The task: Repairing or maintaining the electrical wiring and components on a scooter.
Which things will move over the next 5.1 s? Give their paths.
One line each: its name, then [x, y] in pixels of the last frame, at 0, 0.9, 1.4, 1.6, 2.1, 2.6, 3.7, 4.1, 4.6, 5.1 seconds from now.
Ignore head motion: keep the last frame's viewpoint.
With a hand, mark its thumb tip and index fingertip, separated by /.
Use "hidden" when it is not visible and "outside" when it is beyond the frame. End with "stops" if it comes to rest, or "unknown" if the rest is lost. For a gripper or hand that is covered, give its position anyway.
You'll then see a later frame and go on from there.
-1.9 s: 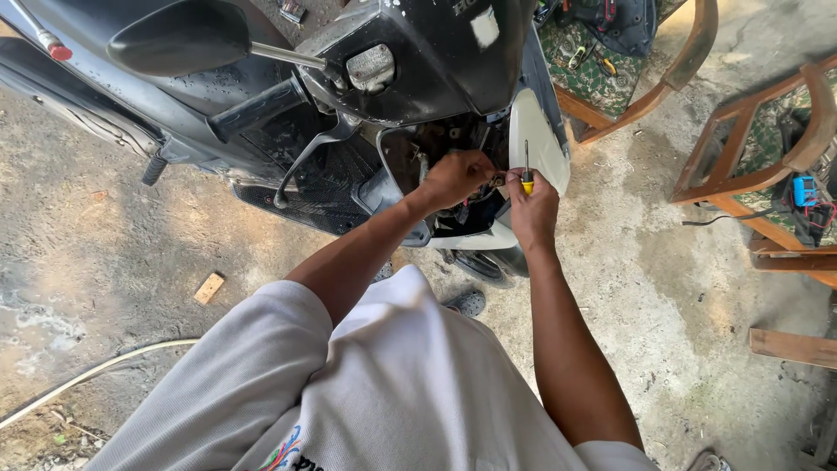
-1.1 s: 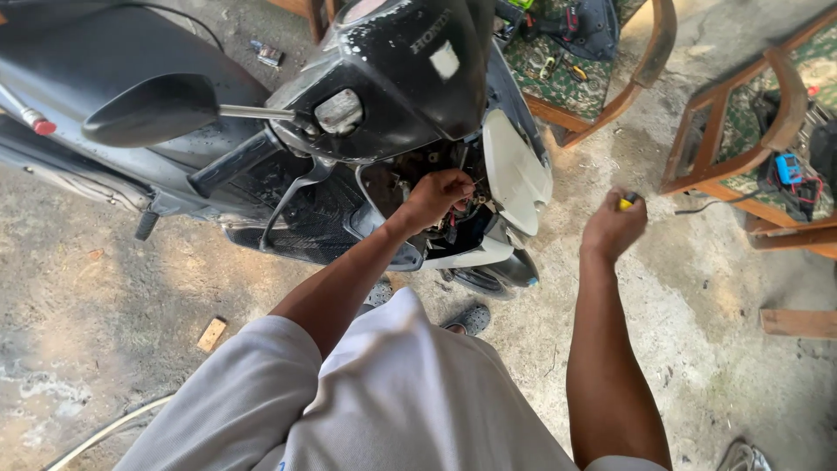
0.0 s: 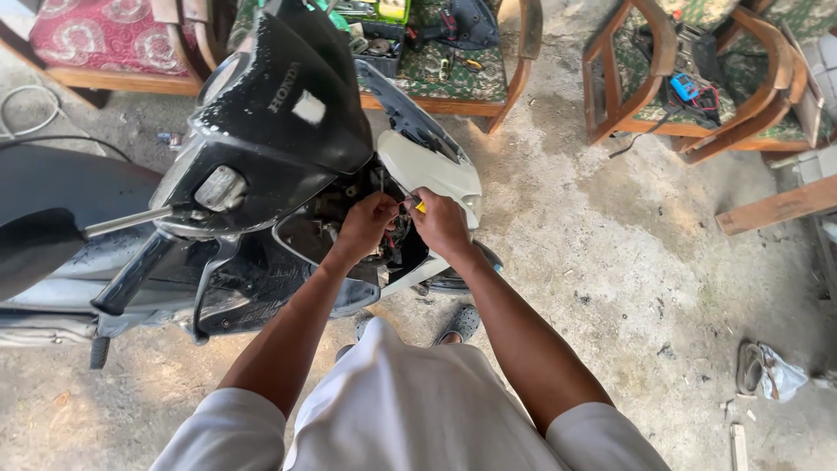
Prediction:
yellow-handled screwdriver: [416, 201] [426, 201] [423, 200] [426, 199] [430, 196] [429, 195] [436, 192] [435, 193] [425, 198] [435, 198]
left hand: [397, 209]/[396, 207] [396, 209]/[396, 210] [392, 205]/[391, 203] [396, 205]/[394, 201] [409, 206]/[400, 202] [404, 217]/[397, 212] [370, 232]/[373, 224] [371, 233]/[371, 221] [396, 213]/[386, 199] [402, 210]/[400, 206]
right hand: [405, 204]/[414, 200] [408, 205]/[411, 207] [407, 201]/[413, 204] [409, 201]/[414, 204] [412, 197]/[414, 204] [413, 195]/[414, 204] [419, 192]/[419, 200] [419, 194]/[418, 202] [407, 199]/[409, 207] [415, 202]/[415, 208]

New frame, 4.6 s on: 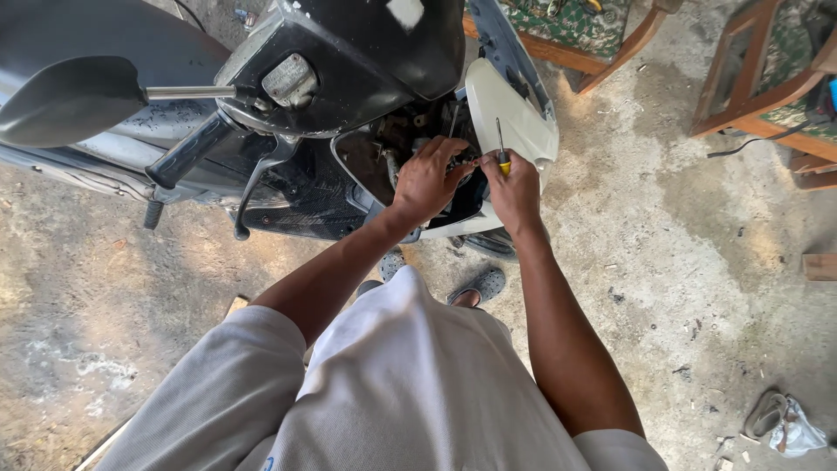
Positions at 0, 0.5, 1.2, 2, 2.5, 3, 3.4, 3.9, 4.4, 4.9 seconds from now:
yellow-handled screwdriver: [504, 161] [513, 163] [500, 164] [504, 160] [499, 164] [498, 162] [496, 160] [498, 161] [483, 145] [467, 116]
short thin wire: [473, 161] [481, 161] [479, 161] [474, 160] [474, 161] [473, 163] [472, 160] [472, 160] [463, 149] [437, 124]
left hand: [469, 169]/[461, 151] [474, 167]/[473, 163] [474, 167]/[470, 163] [472, 166]/[469, 163] [468, 161]/[470, 162] [471, 168]/[469, 166] [471, 164]/[473, 164] [466, 162]/[467, 164] [457, 150]/[453, 149] [432, 135]/[428, 133]
right hand: [485, 157]/[483, 166] [491, 162]/[488, 169] [481, 164]/[483, 164] [479, 163]/[478, 165] [478, 166]/[475, 170] [477, 162]/[474, 165] [475, 160]/[473, 164] [476, 160]/[474, 162] [464, 147]/[469, 149] [452, 119]/[452, 122]

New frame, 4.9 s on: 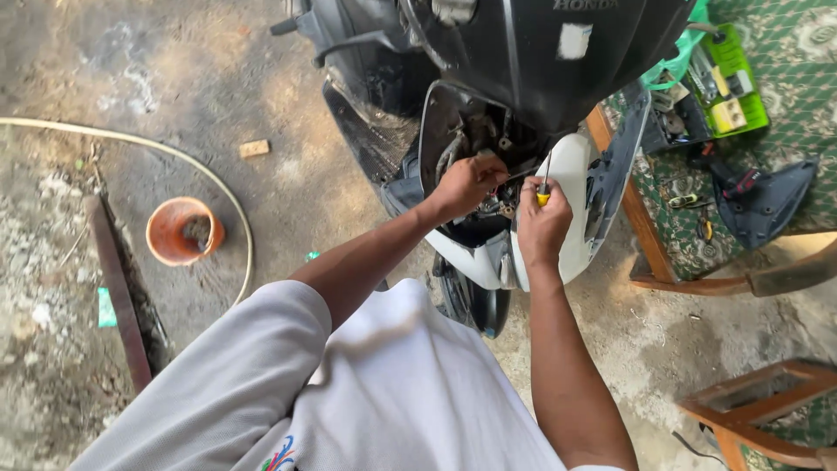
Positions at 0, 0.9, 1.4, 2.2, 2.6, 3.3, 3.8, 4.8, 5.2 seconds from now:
left hand: [506, 178]/[505, 175] [506, 189]/[506, 182] [506, 181]/[508, 184] [507, 192]/[502, 187] [507, 189]/[505, 184] [513, 185]/[517, 185] [515, 197]/[511, 190] stops
right hand: [530, 183]/[529, 185] [514, 184]/[520, 186] [517, 184]/[515, 192] [518, 188]/[520, 203] [518, 185]/[516, 196] stops

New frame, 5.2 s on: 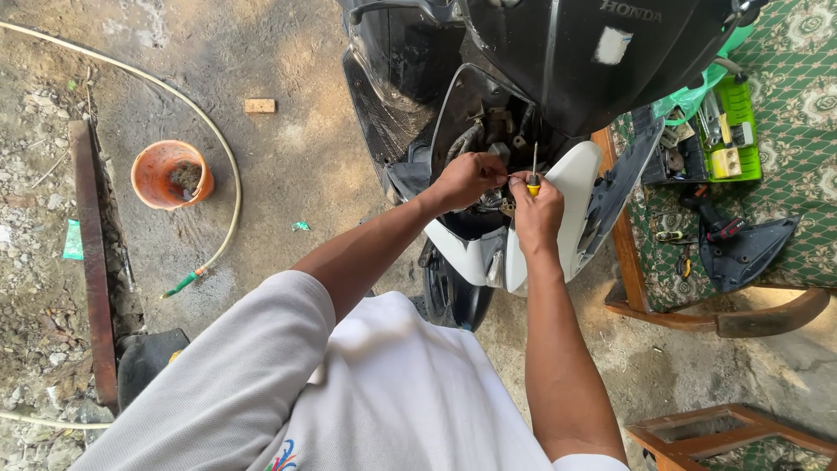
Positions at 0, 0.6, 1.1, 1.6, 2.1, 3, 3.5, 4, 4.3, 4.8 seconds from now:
yellow-handled screwdriver: [534, 182] [534, 182] [528, 181] [542, 185] [541, 185] [561, 188] [569, 197] [570, 215] [583, 232] [672, 304]
short thin wire: [511, 174] [512, 174] [509, 177] [516, 176] [517, 171] [522, 166] [561, 165] [558, 181] [567, 203] [650, 268]
left hand: [504, 182]/[501, 177] [507, 177]/[504, 177] [505, 182]/[502, 175] [510, 181]/[507, 175] [510, 176]/[508, 172] [509, 173]/[503, 171] [538, 174]/[543, 161] [554, 175]/[557, 182] [566, 198]/[570, 203] [646, 268]/[651, 261]
right hand: [514, 179]/[511, 183] [515, 176]/[516, 181] [515, 176]/[518, 181] [522, 177]/[518, 180] [524, 176]/[524, 173] [550, 168]/[541, 174] [592, 170]/[565, 162] [571, 192]/[567, 179] [572, 210]/[579, 199] [658, 281]/[656, 274]

